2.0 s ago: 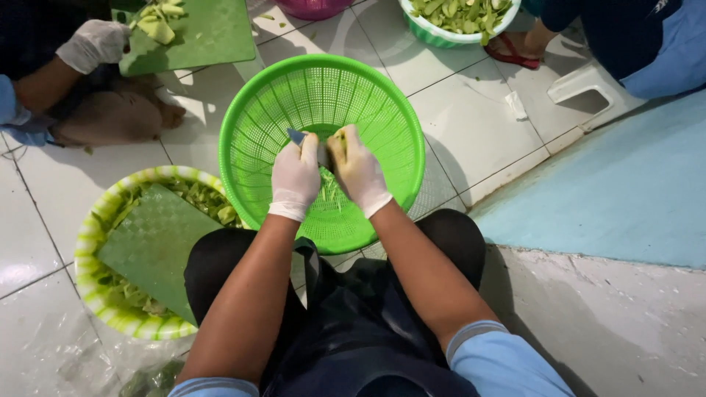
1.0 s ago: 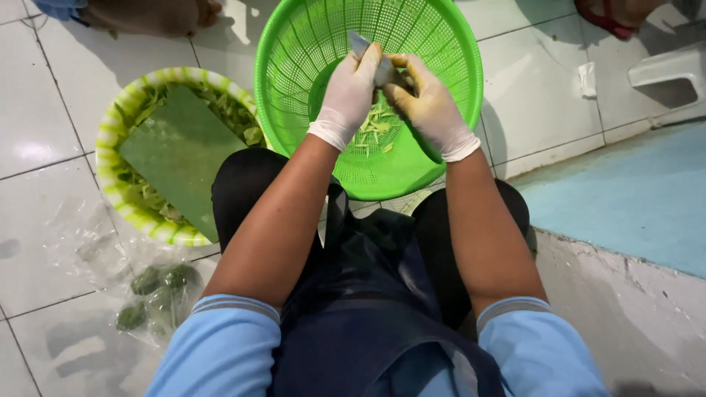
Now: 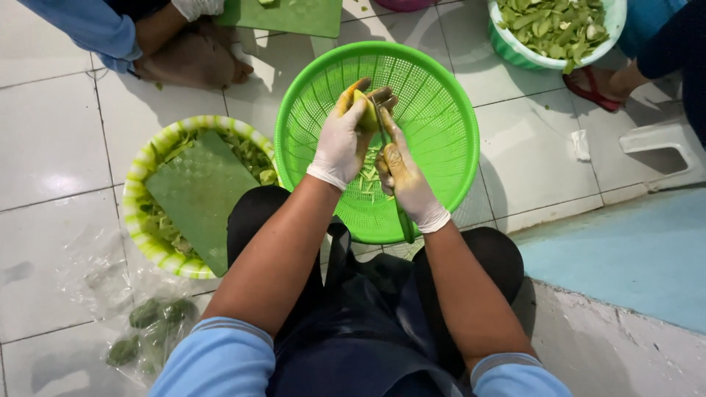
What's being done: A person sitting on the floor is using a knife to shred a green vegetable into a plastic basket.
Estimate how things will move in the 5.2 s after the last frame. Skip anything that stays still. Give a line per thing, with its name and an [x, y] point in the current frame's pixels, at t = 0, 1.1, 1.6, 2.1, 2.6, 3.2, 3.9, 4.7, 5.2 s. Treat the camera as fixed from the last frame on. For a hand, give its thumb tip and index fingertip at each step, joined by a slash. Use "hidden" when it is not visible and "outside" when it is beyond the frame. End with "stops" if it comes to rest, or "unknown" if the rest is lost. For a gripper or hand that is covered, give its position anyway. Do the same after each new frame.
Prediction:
knife with green handle: [392, 163] [391, 167] [387, 162] [390, 162] [407, 171] [416, 171] [404, 163] [408, 166] [412, 149]
green vegetable wedge: [365, 110] [365, 114] [370, 122] [373, 125] [380, 122] [366, 118] [365, 121] [370, 124] [363, 119]
left hand: [361, 96]/[360, 77] [356, 97]/[369, 89] [360, 104]/[373, 99] [365, 105]/[376, 98] [382, 107]/[387, 101] [392, 131]/[390, 117] [389, 131]/[380, 120] [388, 135]/[384, 124] [356, 105]/[368, 92]
right hand: [391, 140]/[383, 116] [392, 141]/[378, 121] [387, 139]/[379, 130] [399, 133]/[396, 124] [419, 128]/[376, 148] [424, 130]/[378, 147] [406, 135]/[397, 121] [406, 130]/[400, 129] [416, 137]/[416, 143]

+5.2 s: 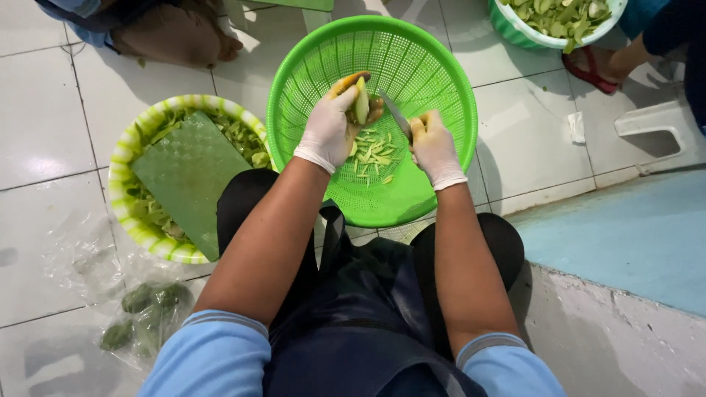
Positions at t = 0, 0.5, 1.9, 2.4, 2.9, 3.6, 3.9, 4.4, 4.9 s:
knife with green handle: [410, 135] [420, 145] [387, 151] [386, 152] [392, 156] [391, 154] [387, 155] [395, 155] [400, 159]
green vegetable wedge: [361, 101] [361, 98] [365, 100] [369, 104] [370, 104] [373, 101] [371, 101] [381, 99] [377, 96]
left hand: [353, 87]/[366, 73] [356, 83]/[359, 74] [353, 82]/[375, 77] [356, 85]/[381, 85] [359, 86]/[376, 84] [401, 108]/[392, 88] [393, 106]/[390, 90] [382, 94]/[383, 85] [372, 84]/[380, 79]
right hand: [415, 122]/[414, 128] [441, 97]/[401, 100] [388, 128]/[375, 101] [387, 127]/[375, 113] [398, 121]/[381, 115] [392, 125]/[388, 118] [389, 121]/[384, 117] [401, 119]/[390, 117] [409, 119]/[395, 115]

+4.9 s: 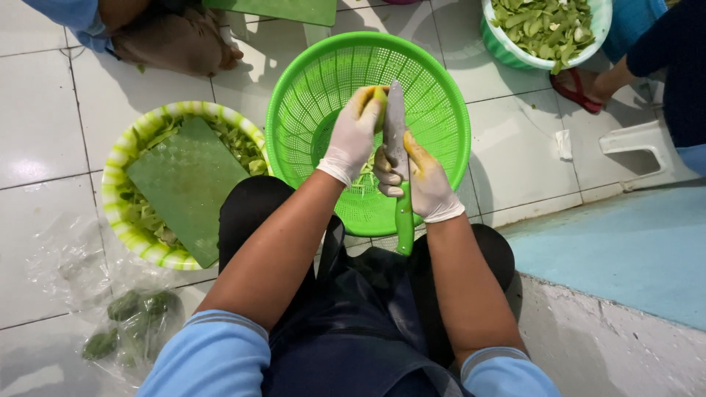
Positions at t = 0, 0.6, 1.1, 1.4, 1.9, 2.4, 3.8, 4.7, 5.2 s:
knife with green handle: [400, 168] [391, 151] [388, 150] [385, 144] [387, 145] [382, 150] [385, 136] stops
green vegetable wedge: [379, 106] [372, 104] [370, 105] [373, 110] [372, 115] [365, 110] [372, 130] [371, 101] [373, 105]
left hand: [374, 94]/[382, 90] [366, 90]/[371, 90] [363, 90]/[374, 83] [365, 96]/[381, 89] [361, 96]/[376, 88] [360, 94]/[371, 78] [369, 112]/[380, 119] [370, 95]/[369, 85] [365, 105]/[368, 89]
right hand: [410, 129]/[396, 124] [385, 144]/[382, 106] [380, 143]/[380, 106] [381, 140]/[382, 109] [387, 136]/[383, 104] [376, 149]/[372, 116] [382, 135]/[380, 111] [383, 138]/[383, 103] [383, 142]/[384, 105]

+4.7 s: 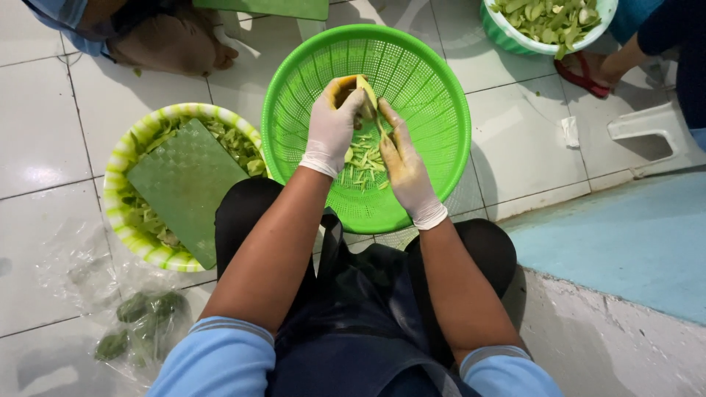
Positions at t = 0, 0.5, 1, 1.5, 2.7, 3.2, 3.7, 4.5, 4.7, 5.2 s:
green vegetable wedge: [366, 97] [369, 100] [370, 106] [373, 114] [375, 124] [372, 111] [377, 127] [377, 121] [380, 130] [373, 111]
left hand: [366, 91]/[365, 80] [361, 101]/[363, 84] [364, 113]/[366, 94] [370, 120]/[373, 103] [374, 134]/[375, 108] [367, 122]/[366, 97] [376, 136]/[377, 112] [371, 135]/[380, 108] [380, 142]/[380, 115] [371, 122]/[368, 94]
right hand: [379, 136]/[378, 99] [380, 139]/[380, 100] [379, 142]/[376, 106] [381, 148]/[380, 113] [384, 129]/[383, 106] [378, 144]/[379, 109] [391, 129]/[388, 113] [384, 144]/[383, 115] [386, 124]/[384, 108] [379, 144]/[379, 109]

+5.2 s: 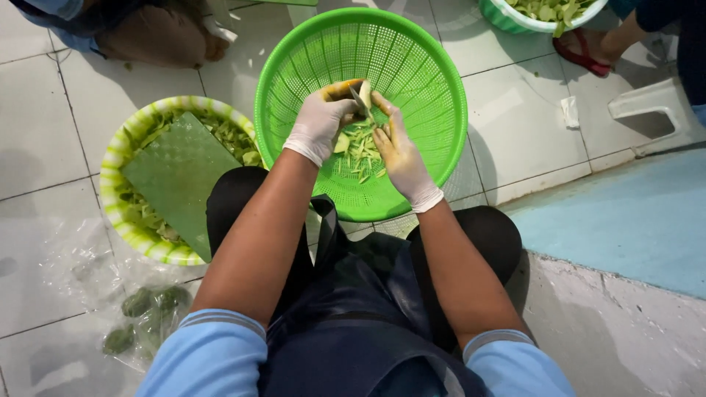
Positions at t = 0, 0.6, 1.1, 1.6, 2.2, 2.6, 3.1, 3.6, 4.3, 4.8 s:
knife with green handle: [377, 127] [388, 115] [377, 124] [379, 121] [378, 121] [379, 118] [378, 113] [388, 108] [394, 140] [377, 123]
green vegetable wedge: [365, 96] [375, 113] [363, 97] [368, 100] [368, 97] [373, 104] [374, 103] [373, 115] [373, 95] [367, 90]
left hand: [363, 108]/[360, 79] [371, 121]/[371, 97] [366, 106]/[362, 80] [365, 107]/[369, 88] [370, 99]/[365, 87] [372, 104]/[369, 95] [377, 105]/[372, 94] [384, 121]/[378, 111] [368, 98]/[364, 86] [370, 91]/[361, 84]
right hand: [371, 129]/[369, 92] [383, 117]/[382, 95] [372, 127]/[368, 95] [373, 128]/[375, 100] [374, 122]/[371, 90] [372, 118]/[375, 101] [370, 111]/[375, 88] [380, 107]/[380, 95] [401, 107]/[395, 82] [375, 128]/[376, 92]

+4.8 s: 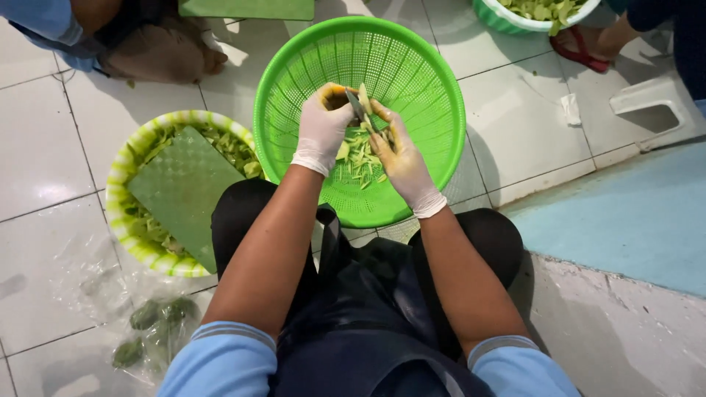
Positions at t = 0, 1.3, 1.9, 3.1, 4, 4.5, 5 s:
knife with green handle: [374, 132] [406, 134] [401, 136] [402, 136] [385, 150] [353, 160] [359, 157]
broad pale green vegetable slice: hidden [339, 144] hidden [349, 89] [341, 100] [325, 108] [337, 113]
left hand: [366, 101]/[357, 94] [335, 142]/[322, 142] [332, 151]/[329, 138] [347, 98]/[345, 62] [314, 59]/[356, 76] [286, 63]/[323, 87] [293, 66]/[332, 109]
right hand: [372, 138]/[371, 103] [402, 131]/[407, 141] [402, 148]/[399, 127] [406, 150]/[400, 120] [387, 129]/[370, 104] [356, 153]/[350, 109] [363, 148]/[354, 113]

